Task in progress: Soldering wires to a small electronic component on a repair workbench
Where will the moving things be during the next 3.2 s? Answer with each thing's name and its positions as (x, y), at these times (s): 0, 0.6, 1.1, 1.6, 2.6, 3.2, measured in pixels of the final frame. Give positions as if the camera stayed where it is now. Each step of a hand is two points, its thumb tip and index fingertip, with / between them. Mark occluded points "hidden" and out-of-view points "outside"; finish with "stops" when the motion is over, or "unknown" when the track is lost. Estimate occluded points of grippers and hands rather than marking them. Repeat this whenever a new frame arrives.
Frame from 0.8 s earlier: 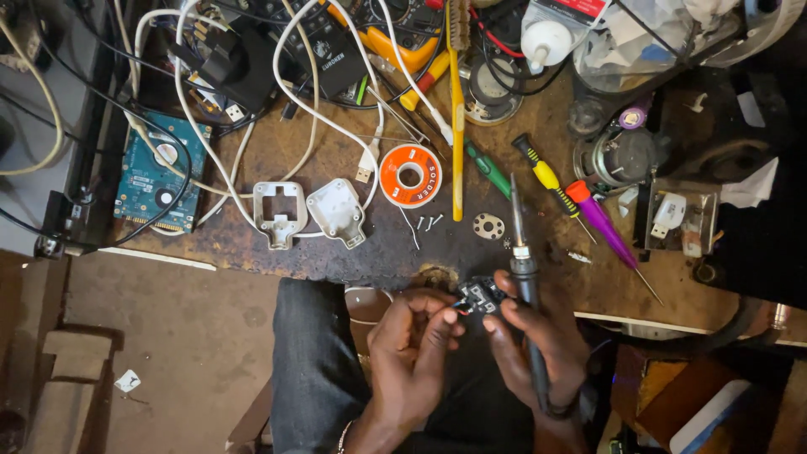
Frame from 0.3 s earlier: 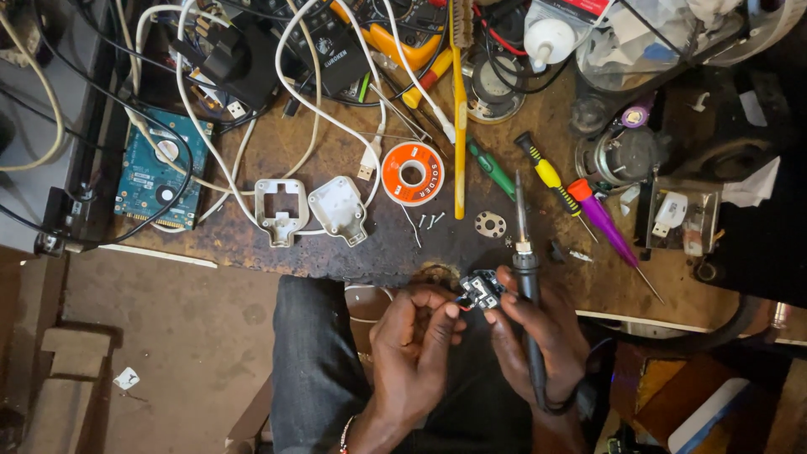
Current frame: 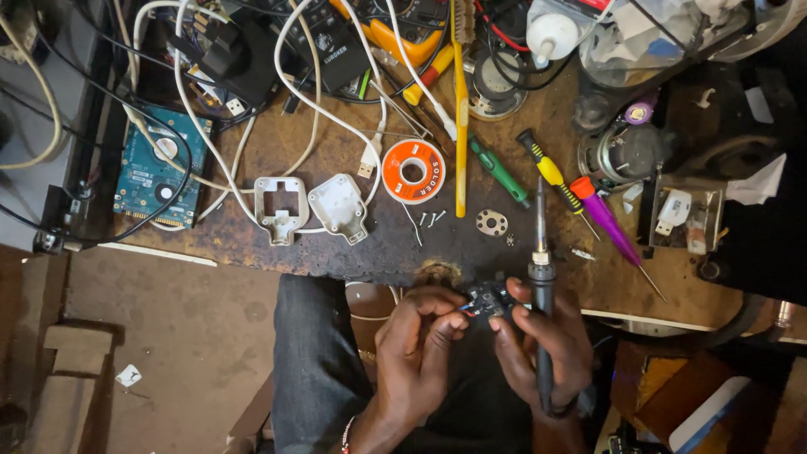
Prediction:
black-handled soldering iron: (542, 290) (542, 287) (540, 283) (539, 281) (538, 271) (525, 264)
right hand: (498, 322)/(521, 315) (501, 321)/(522, 312) (502, 316)/(518, 306) (503, 316)/(517, 304) (502, 307)/(515, 291) (490, 307)/(501, 281)

